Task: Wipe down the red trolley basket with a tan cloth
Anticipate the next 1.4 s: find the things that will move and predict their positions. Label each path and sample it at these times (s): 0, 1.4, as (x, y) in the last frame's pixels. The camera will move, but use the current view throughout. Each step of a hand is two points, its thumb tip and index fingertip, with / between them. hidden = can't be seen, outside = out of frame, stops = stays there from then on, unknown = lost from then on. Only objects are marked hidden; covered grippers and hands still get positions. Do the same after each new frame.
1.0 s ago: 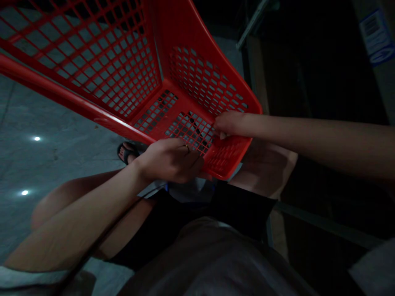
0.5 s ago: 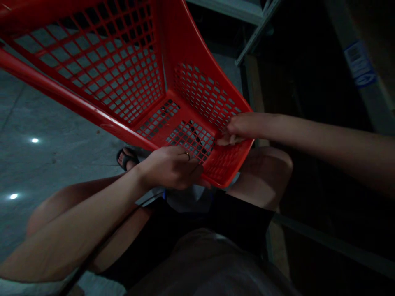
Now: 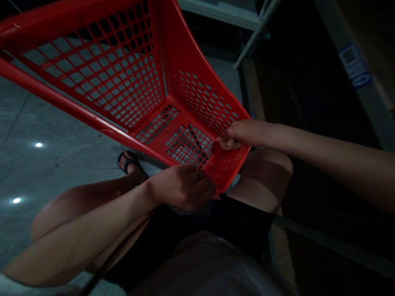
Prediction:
red plastic trolley basket: (168, 103) (181, 113)
tan cloth: (227, 143) (179, 190)
left hand: (216, 196)/(207, 188) (172, 199)/(164, 176)
right hand: (225, 148)/(230, 152) (176, 191)/(169, 187)

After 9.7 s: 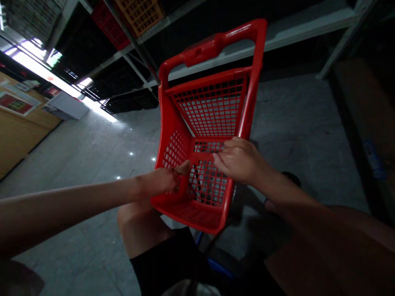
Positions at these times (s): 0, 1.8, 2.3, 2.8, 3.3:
red plastic trolley basket: (207, 136) (202, 136) (201, 142) (202, 142) (197, 131)
tan cloth: (182, 170) (195, 155) (236, 191) (225, 176) (209, 154)
left hand: (175, 181)/(174, 184) (201, 166)/(201, 164) (232, 198)/(233, 200) unknown
right hand: (214, 154)/(220, 164) (219, 150)/(230, 161) (223, 149)/(233, 159) (223, 150)/(233, 160) (202, 145)/(198, 151)

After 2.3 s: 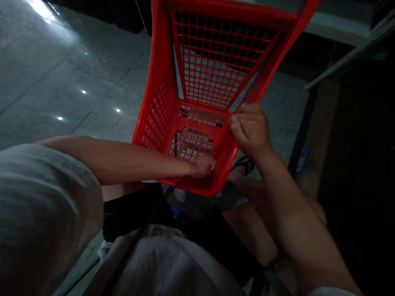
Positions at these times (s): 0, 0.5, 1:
red plastic trolley basket: (204, 100) (204, 100) (212, 77)
tan cloth: (212, 164) (212, 148) (212, 118)
right hand: (229, 117)/(230, 133) (227, 119)/(230, 134) (214, 100)/(199, 109)

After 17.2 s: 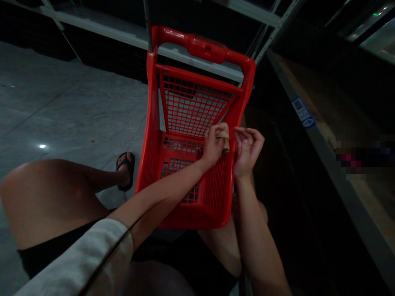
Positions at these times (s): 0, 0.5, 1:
tan cloth: (224, 141) (227, 129) (211, 150)
left hand: (221, 139)/(223, 128) (227, 121)/(231, 114) (216, 140)/(220, 139)
right hand: (245, 139)/(248, 131) (237, 140)/(244, 130) (240, 135)/(240, 127)

